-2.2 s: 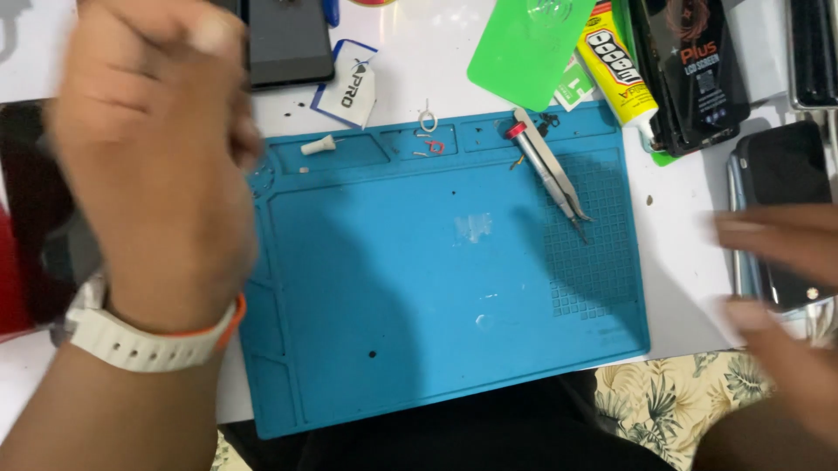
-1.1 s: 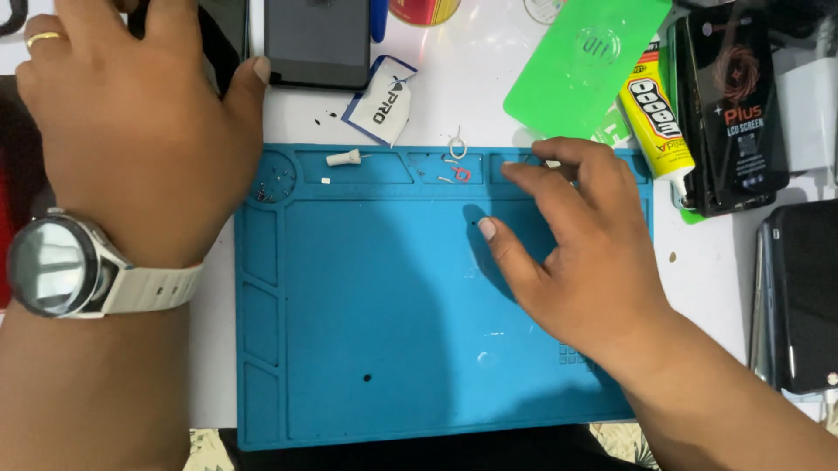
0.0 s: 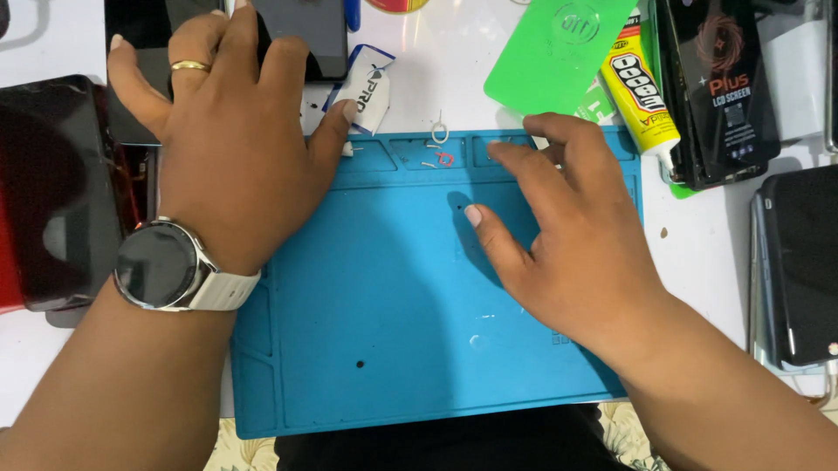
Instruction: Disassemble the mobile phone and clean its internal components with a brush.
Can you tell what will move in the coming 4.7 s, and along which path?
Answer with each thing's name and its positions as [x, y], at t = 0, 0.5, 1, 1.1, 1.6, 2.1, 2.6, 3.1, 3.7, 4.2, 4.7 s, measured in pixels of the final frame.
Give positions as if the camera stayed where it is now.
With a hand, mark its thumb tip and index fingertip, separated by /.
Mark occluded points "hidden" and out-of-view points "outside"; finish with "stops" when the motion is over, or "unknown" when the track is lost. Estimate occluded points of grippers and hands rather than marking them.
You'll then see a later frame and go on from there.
black phone screen assembly with battery: [312, 29] [312, 29] [312, 29] [312, 29] outside outside outside [324, 7] [426, 239] [447, 244] [360, 208]
black phone back cover: hidden hidden hidden hidden hidden hidden hidden hidden [430, 248] [449, 256] [429, 271]
left hand: [344, 104]/[292, 65] [338, 111]/[296, 58] [341, 91]/[300, 51] [340, 104]/[298, 60] [304, 36]/[279, 2] [376, 14]/outside [367, 15]/outside [351, 44]/outside [446, 313]/[404, 242] [485, 315]/[419, 242] [348, 287]/[356, 147]
right hand: [478, 213]/[496, 145] [497, 183]/[514, 138] [503, 184]/[520, 139] [509, 192]/[525, 144] [498, 202]/[515, 159] [508, 201]/[527, 156] [504, 207]/[522, 156] [502, 210]/[522, 161] [532, 186]/[546, 145] [525, 186]/[542, 145] [505, 207]/[521, 155]

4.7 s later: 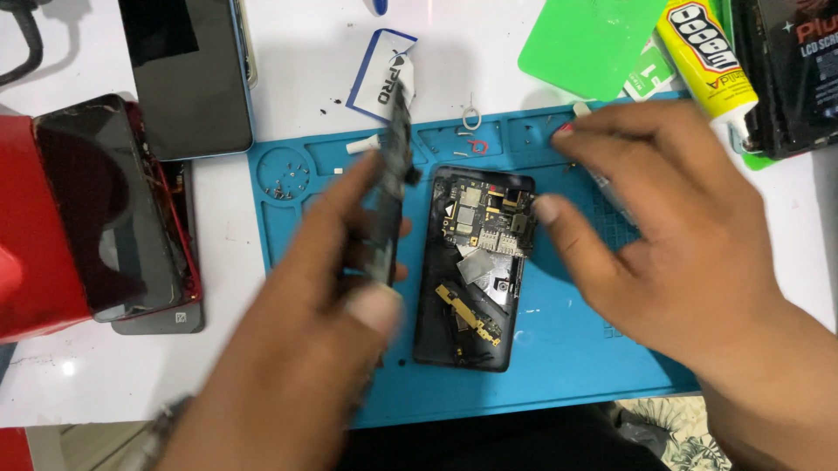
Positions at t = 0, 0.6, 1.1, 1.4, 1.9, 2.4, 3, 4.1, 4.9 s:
black phone screen assembly with battery: [389, 209] [371, 78] [336, 89] [348, 141] [364, 182] [362, 227] [362, 297] stops
phone motherboard: [490, 218] [475, 211] [521, 194] [569, 175] [575, 180] [576, 179] [513, 218] [426, 153] [451, 163]
small phone camera module: [503, 284] [503, 284] [503, 284] [503, 284] [503, 284] [503, 284] [503, 284] hidden [512, 300]
left hand: [382, 301]/[381, 144] [279, 36]/[405, 3] [307, 64]/[342, 33] [328, 152]/outside [336, 168]/[343, 64] [356, 180]/[328, 129] [424, 153]/[407, 89] [397, 138]/[410, 111] [428, 148]/[444, 130]
right hand: [547, 197]/[564, 137] [497, 260]/[498, 176] [554, 212]/[570, 159] [605, 194]/[636, 143] [617, 184]/[650, 138] [617, 190]/[644, 141] [551, 225]/[573, 184] [506, 311]/[491, 292] [517, 311]/[517, 267]

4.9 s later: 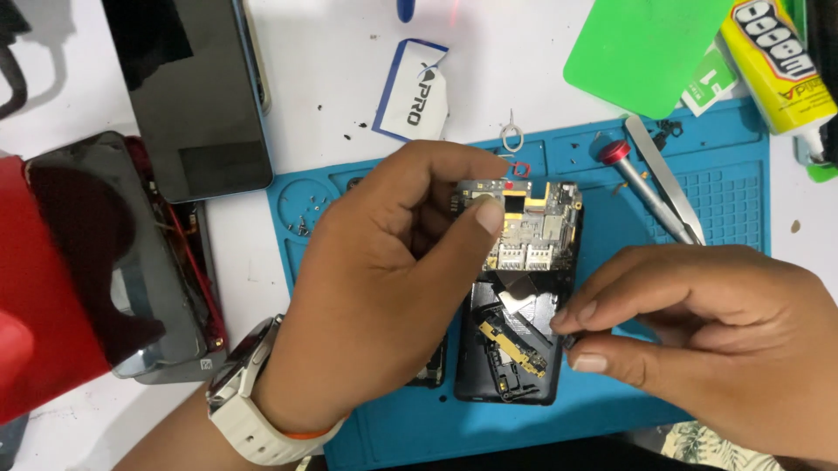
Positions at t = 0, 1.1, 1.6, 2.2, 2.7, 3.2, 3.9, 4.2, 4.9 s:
phone motherboard: [524, 225] [519, 216] [547, 283] [545, 266] [562, 274] [564, 286] [542, 300] [542, 306] [565, 296]
small phone camera module: [566, 340] [558, 339] [572, 347] [538, 299] [564, 311] [682, 275] [620, 293] [610, 303] hidden
left hand: [492, 204]/[505, 178] [486, 203]/[493, 164] [508, 302]/[552, 304] [544, 317]/[540, 305] [559, 334]/[566, 315] [544, 317]/[573, 215] [541, 298]/[554, 268] [540, 299]/[543, 276] [572, 328]/[557, 297]
right hand: [581, 364]/[581, 317] [588, 359]/[571, 306] [598, 364]/[600, 333] [566, 368]/[584, 345] [586, 370]/[572, 340] [699, 279]/[693, 255] [631, 308]/[625, 263] [618, 319]/[615, 276] [600, 331]/[596, 272]

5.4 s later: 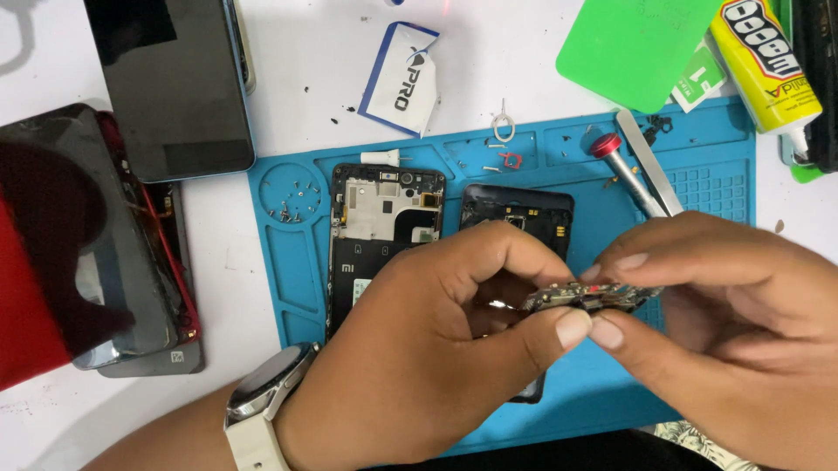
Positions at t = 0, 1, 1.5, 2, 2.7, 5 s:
phone motherboard: [587, 296] [594, 304] [590, 301] [591, 295] [550, 282] [495, 304]
left hand: [578, 316]/[565, 303] [590, 317]/[580, 311] [575, 311]/[567, 302] [576, 316]/[570, 301] [551, 293]/[556, 269] [477, 253]/[445, 254]
right hand: [600, 328]/[627, 268] [607, 319]/[629, 267] [601, 317]/[614, 264] [604, 315]/[620, 254] [585, 300]/[579, 284] unknown

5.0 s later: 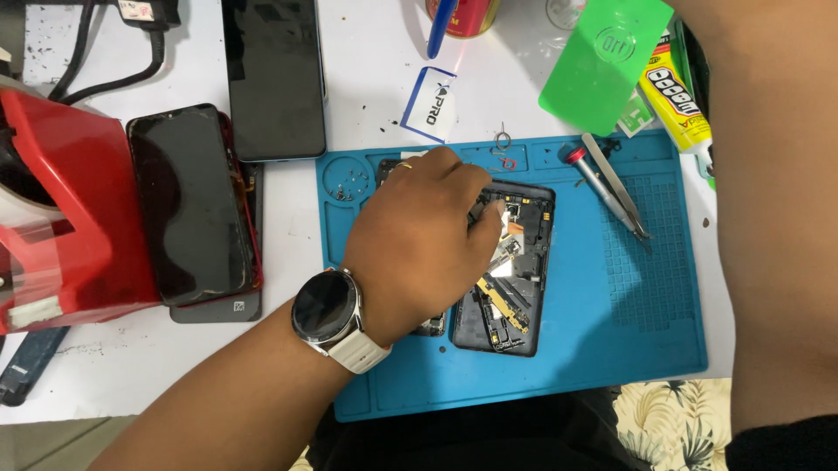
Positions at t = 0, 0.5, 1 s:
green plastic card: [605, 65] [626, 80] [646, 94]

